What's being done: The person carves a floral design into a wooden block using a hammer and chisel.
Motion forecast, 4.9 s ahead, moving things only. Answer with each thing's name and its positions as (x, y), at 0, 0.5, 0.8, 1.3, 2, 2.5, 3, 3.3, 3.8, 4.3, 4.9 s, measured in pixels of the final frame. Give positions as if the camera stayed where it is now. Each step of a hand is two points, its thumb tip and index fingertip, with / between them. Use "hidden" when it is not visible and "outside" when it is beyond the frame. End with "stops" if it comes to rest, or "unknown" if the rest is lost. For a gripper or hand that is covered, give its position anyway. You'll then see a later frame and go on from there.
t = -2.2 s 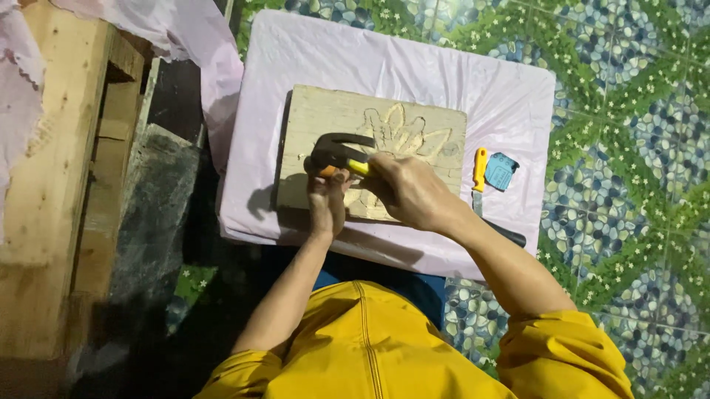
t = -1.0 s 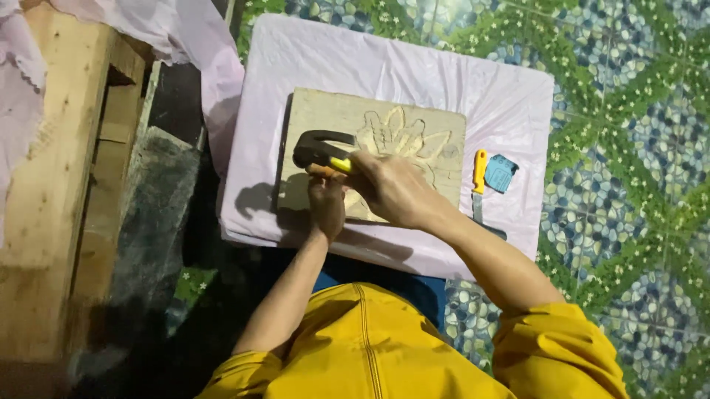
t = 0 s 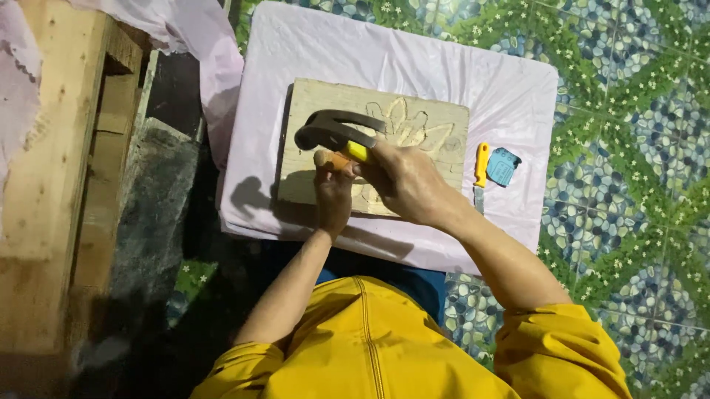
claw hammer with yellow and black handle: (356, 151) (349, 152) (362, 147) (352, 152) (344, 161) (384, 151) (391, 153) (438, 165) (516, 192) (554, 247) (536, 242)
wooden-handled chisel: (343, 164) (334, 164) (343, 163) (342, 165) (329, 169) (340, 163) (347, 165) (378, 162) (427, 164) (451, 203) (449, 194)
left hand: (356, 164)/(341, 154) (343, 167)/(331, 171) (366, 158)/(351, 164) (352, 166)/(339, 156) (333, 163)/(337, 163) (349, 156)/(341, 156) (356, 155)/(350, 157) (396, 156)/(388, 156) (455, 175)/(445, 161) (471, 216)/(486, 195) (476, 200)/(480, 186)
right hand: (365, 172)/(373, 169) (363, 174)/(357, 154) (377, 172)/(373, 162) (365, 175)/(360, 165) (360, 182)/(357, 172) (382, 171)/(385, 155) (389, 172)/(391, 158) (427, 184)/(430, 165) (505, 199)/(504, 196) (544, 249)/(537, 246) (522, 246)/(517, 237)

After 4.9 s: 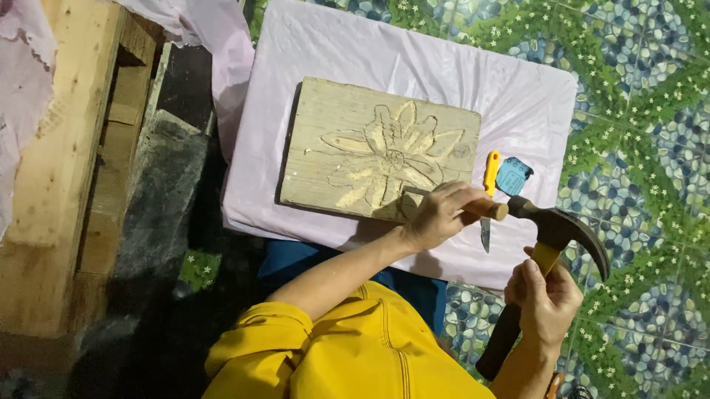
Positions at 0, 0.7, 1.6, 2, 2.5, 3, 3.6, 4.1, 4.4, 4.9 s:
claw hammer with yellow and black handle: (544, 258) (518, 249) (517, 246) (557, 251) (545, 251) (529, 252) (541, 258) (495, 246) (492, 245) (487, 244)
wooden-handled chisel: (457, 203) (414, 157) (423, 170) (460, 189) (458, 199) (454, 202) (456, 190) (367, 180) (354, 187) (364, 184)
left hand: (485, 211)/(489, 197) (430, 166)/(432, 150) (443, 176)/(441, 168) (469, 191)/(483, 182) (481, 202)/(491, 192) (477, 204)/(486, 194) (472, 193)/(489, 185) (392, 191)/(393, 173) (383, 196)/(377, 179) (389, 194)/(389, 182)
right hand: (529, 261)/(524, 252) (505, 253)/(501, 241) (496, 251)/(501, 240) (539, 248)/(533, 242) (531, 252)/(527, 247) (519, 255)/(513, 252) (530, 259)/(523, 254) (486, 252)/(485, 246) (482, 251)/(479, 243) (477, 248)/(474, 240)

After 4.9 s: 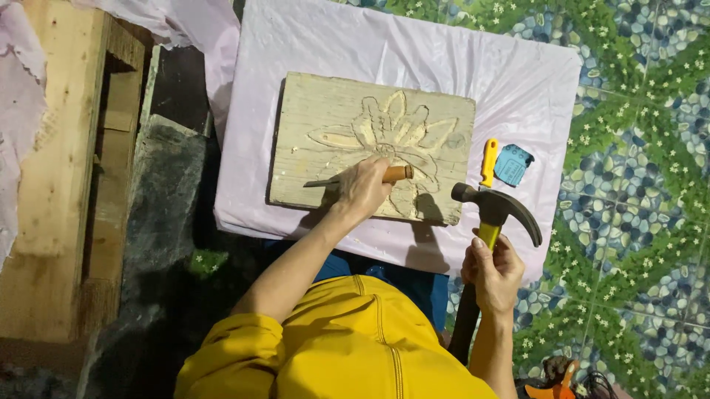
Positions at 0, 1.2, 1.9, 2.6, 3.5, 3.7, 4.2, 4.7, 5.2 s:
claw hammer with yellow and black handle: (488, 235) (488, 238) (513, 234) (557, 256) (535, 250) (540, 256) (536, 259) (540, 252) (543, 253)
wooden-handled chisel: (362, 177) (393, 152) (418, 172) (459, 191) (454, 191) (449, 190) (448, 188) (458, 194) (452, 196)
left hand: (388, 187)/(388, 174) (421, 155)/(415, 164) (442, 176)/(437, 175) (477, 199)/(484, 184) (473, 201)/(477, 183) (468, 202)/(471, 182) (470, 197)/(467, 179) (474, 202)/(485, 187) (469, 198)/(483, 185)
right hand: (478, 239)/(475, 231) (480, 241)/(477, 233) (496, 241)/(498, 229) (540, 260)/(531, 255) (521, 254)/(514, 243) (522, 257)/(519, 246) (520, 260)/(518, 246) (524, 252)/(519, 254) (527, 253)/(520, 248)

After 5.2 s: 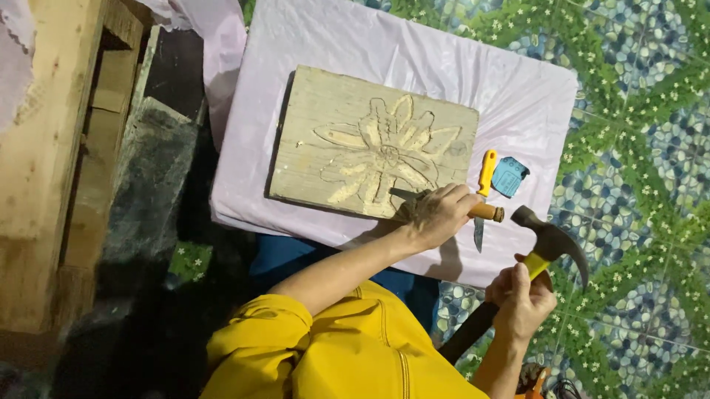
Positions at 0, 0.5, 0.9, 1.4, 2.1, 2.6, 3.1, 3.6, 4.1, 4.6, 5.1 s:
claw hammer with yellow and black handle: (535, 265) (517, 262) (535, 264) (504, 247) (500, 246) (501, 247) (484, 218) (377, 159) (367, 142) (410, 156) (433, 174)
wooden-handled chisel: (449, 204) (440, 203) (449, 194) (389, 153) (400, 168) (379, 157) (371, 164) (357, 162) (341, 162) (350, 158) (352, 184)
left hand: (466, 208)/(480, 196) (467, 208)/(469, 203) (472, 197)/(470, 190) (408, 164)/(407, 157) (425, 175)/(416, 165) (404, 161)/(392, 160) (396, 164)/(387, 169) (371, 159)/(367, 160) (339, 145)/(337, 149) (355, 143)/(349, 145) (339, 154)/(344, 167)
right hand: (520, 264)/(512, 259) (506, 267)/(500, 268) (521, 263)/(516, 261) (493, 251)/(490, 246) (488, 250)/(487, 244) (490, 251)/(488, 246) (469, 223)/(469, 230) (379, 181)/(383, 175) (374, 168)/(377, 163) (404, 174)/(407, 159) (421, 184)/(425, 181)

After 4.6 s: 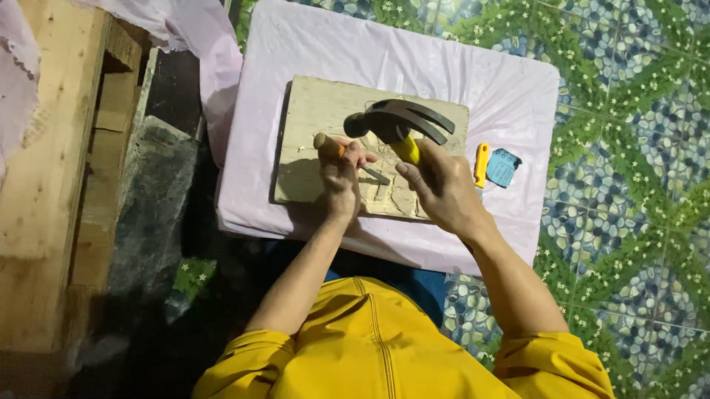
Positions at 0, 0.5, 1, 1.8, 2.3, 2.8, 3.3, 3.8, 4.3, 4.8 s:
claw hammer with yellow and black handle: (406, 150) (429, 164) (449, 180) (451, 189) (455, 193) (452, 196) (464, 208) (471, 214) (501, 223) (516, 231)
wooden-handled chisel: (348, 157) (351, 183) (345, 162) (350, 170) (351, 171) (347, 174) (360, 159) (367, 159) (431, 170) (431, 188)
left hand: (352, 143)/(346, 145) (337, 156)/(343, 167) (346, 147)/(345, 150) (353, 156)/(350, 158) (355, 157)/(352, 160) (356, 162)/(353, 165) (375, 147)/(371, 152) (385, 154)/(382, 157) (445, 173)/(446, 157) (451, 196)/(460, 178)
right hand: (401, 167)/(403, 153) (419, 175)/(422, 172) (439, 188)/(440, 194) (441, 195)/(441, 202) (444, 201)/(442, 203) (443, 203)/(441, 206) (456, 218)/(451, 212) (461, 220)/(456, 220) (488, 229)/(485, 221) (507, 238)/(500, 230)

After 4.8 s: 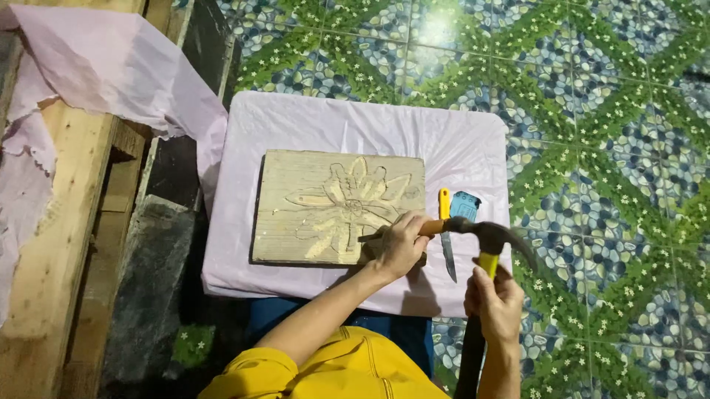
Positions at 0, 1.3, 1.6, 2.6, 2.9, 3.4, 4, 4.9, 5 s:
claw hammer with yellow and black handle: (487, 265) (493, 269) (495, 268) (493, 268) (488, 268) (481, 264) (486, 262) (480, 268) (471, 268)
wooden-handled chisel: (405, 231) (412, 234) (410, 233) (418, 233) (415, 225) (406, 220) (412, 222) (367, 180) (362, 178)
left hand: (425, 236)/(430, 219) (432, 243)/(435, 220) (430, 241)/(436, 221) (435, 240)/(441, 223) (430, 232)/(436, 213) (424, 229)/(423, 213) (422, 227)/(429, 212) (369, 192)/(375, 176) (369, 187)/(373, 179)
right hand: (479, 272)/(473, 265) (485, 272)/(479, 266) (482, 274)/(478, 273) (483, 272)/(478, 270) (479, 272)/(474, 268) (471, 267)/(467, 262) (474, 267)/(467, 255) (469, 272)/(464, 265) (462, 274)/(457, 266)

